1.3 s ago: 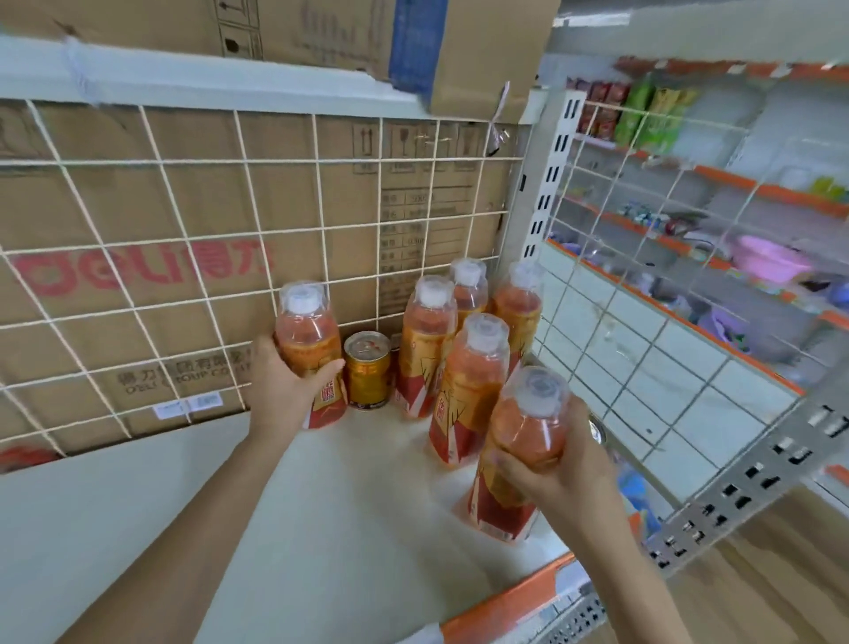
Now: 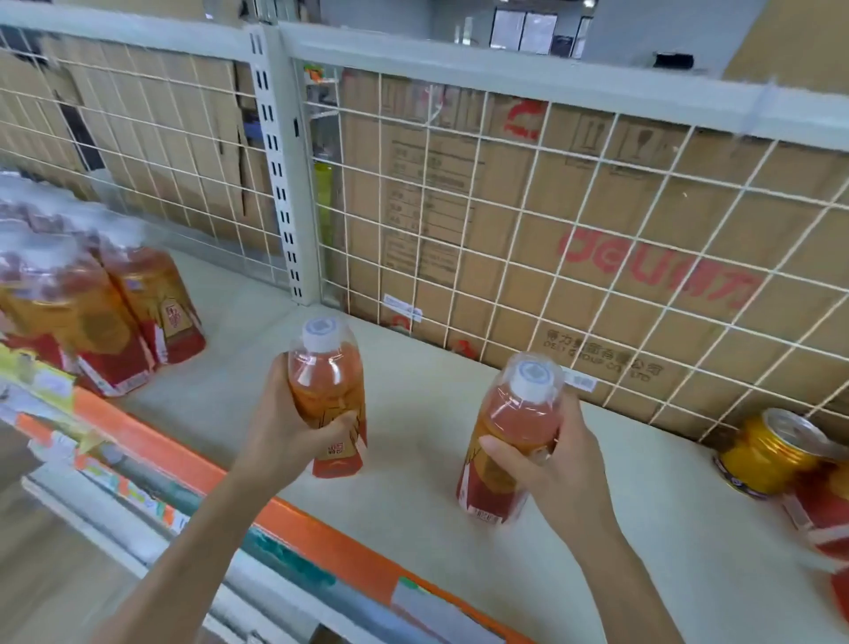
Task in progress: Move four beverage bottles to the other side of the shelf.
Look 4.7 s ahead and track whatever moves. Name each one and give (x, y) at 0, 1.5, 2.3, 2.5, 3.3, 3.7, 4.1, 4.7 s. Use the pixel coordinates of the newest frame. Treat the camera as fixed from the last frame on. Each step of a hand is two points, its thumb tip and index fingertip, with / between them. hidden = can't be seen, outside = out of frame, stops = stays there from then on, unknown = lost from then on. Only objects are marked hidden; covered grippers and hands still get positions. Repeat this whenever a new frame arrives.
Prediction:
orange drink bottle: (328, 398) (37, 363) outside outside outside outside outside (53, 192)
orange drink bottle: (511, 438) (180, 349) outside outside outside outside (35, 153) (27, 171)
left hand: (363, 421)/(318, 356) (71, 384)/(43, 323) outside outside outside outside outside/(37, 133) (34, 205)/(69, 189)
right hand: (485, 451)/(520, 381) (136, 366)/(202, 289) outside outside outside outside (21, 163)/(50, 126) (7, 164)/(44, 167)

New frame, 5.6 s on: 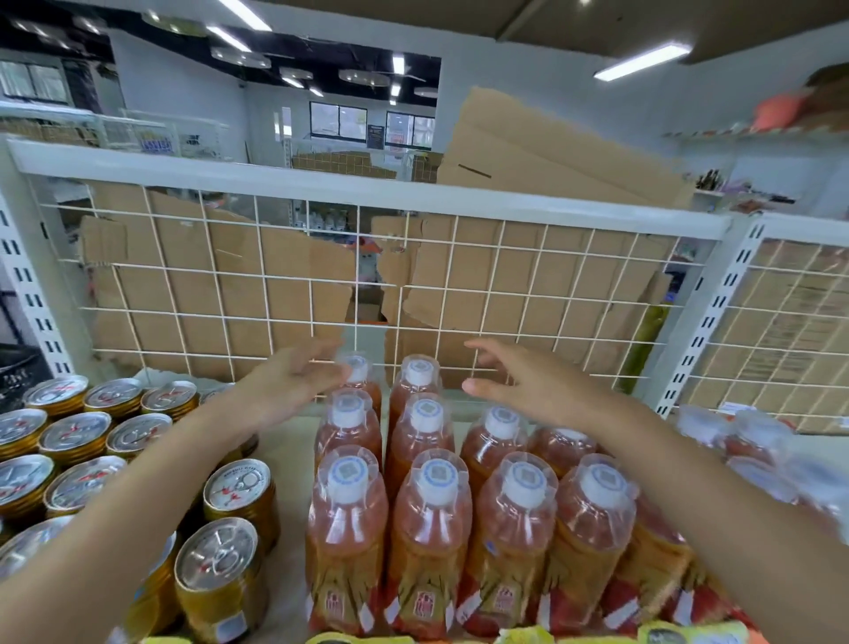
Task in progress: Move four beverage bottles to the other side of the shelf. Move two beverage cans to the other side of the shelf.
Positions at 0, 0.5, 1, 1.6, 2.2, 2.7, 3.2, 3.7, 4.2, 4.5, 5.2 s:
left hand: (364, 366)/(358, 348) (570, 626)/(542, 522) outside outside outside outside outside outside outside outside outside
right hand: (459, 383)/(457, 336) outside unknown

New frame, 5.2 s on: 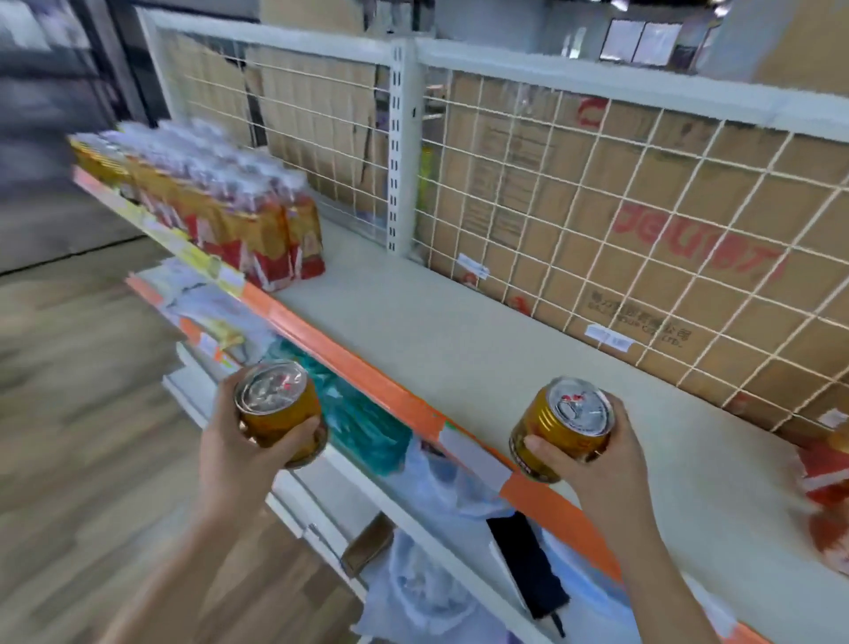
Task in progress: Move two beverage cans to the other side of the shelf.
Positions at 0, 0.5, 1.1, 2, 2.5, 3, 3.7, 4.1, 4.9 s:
gold beverage can: (281, 413) outside outside outside outside (77, 85) (215, 134) (221, 163) (205, 151)
gold beverage can: (561, 429) (229, 361) (54, 276) outside (28, 122) (103, 95) (181, 139) (182, 156) (181, 156)
left hand: (325, 426)/(274, 372) outside outside outside outside (74, 86)/(85, 72) (207, 136)/(226, 122) (208, 160)/(232, 157) (170, 126)/(187, 121)
right hand: (518, 446)/(565, 398) (191, 385)/(246, 333) (11, 295)/(75, 262) outside/(11, 157) (13, 134)/(47, 116) (96, 104)/(123, 91) (175, 147)/(195, 132) (177, 159)/(196, 153) (144, 127)/(158, 113)

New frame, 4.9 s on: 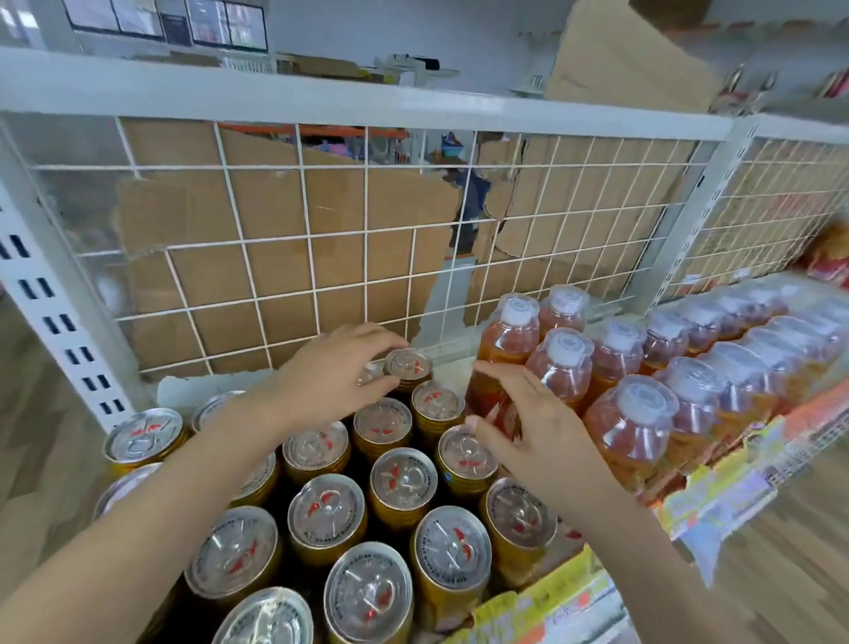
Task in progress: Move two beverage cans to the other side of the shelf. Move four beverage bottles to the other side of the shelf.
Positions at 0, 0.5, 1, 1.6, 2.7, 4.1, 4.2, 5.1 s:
orange drink bottle: hidden hidden (836, 247) (836, 247) (836, 247) (836, 247) (837, 248) (817, 274)
left hand: (404, 372)/(415, 337) (492, 597)/(471, 520) outside outside outside outside outside outside/(842, 255)
right hand: (463, 411)/(466, 355) (711, 632)/(681, 547) outside outside outside outside outside outside

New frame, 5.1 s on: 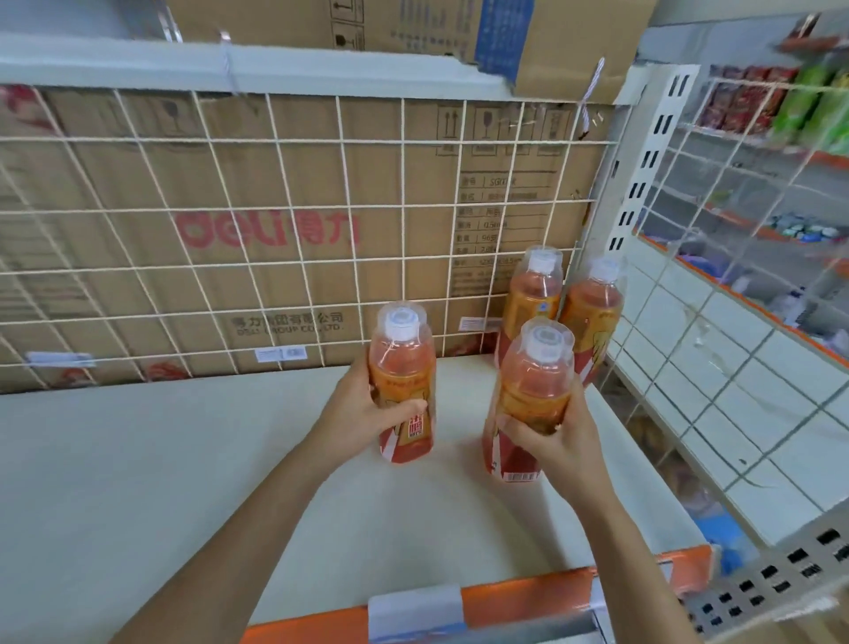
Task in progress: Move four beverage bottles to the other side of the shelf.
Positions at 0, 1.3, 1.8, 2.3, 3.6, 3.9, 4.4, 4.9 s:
orange drink bottle: (403, 382) outside outside hidden hidden hidden hidden outside
orange drink bottle: (529, 401) outside outside outside hidden hidden hidden outside
left hand: (424, 403)/(404, 352) outside outside unknown
right hand: (493, 419)/(535, 366) outside outside outside unknown

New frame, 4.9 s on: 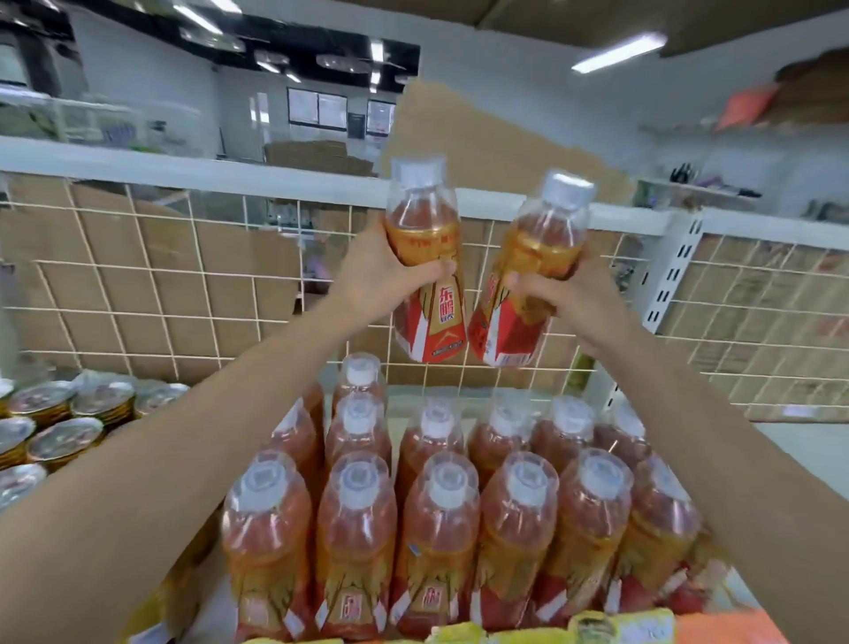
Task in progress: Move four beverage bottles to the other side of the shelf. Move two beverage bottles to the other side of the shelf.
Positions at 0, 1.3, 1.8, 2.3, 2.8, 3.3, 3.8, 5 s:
orange drink bottle: (426, 262) (431, 392) (428, 394) (428, 385) (428, 385) hidden hidden hidden
orange drink bottle: (531, 271) (485, 381) (483, 384) (482, 389) (482, 389) hidden hidden hidden
left hand: (458, 266)/(423, 228) (431, 404)/(442, 390) (454, 369)/(444, 388) (436, 392)/(435, 351) outside/(454, 563) outside outside outside
right hand: (500, 281)/(522, 242) (479, 397)/(462, 371) (476, 395)/(461, 376) (530, 408)/(531, 349) outside unknown

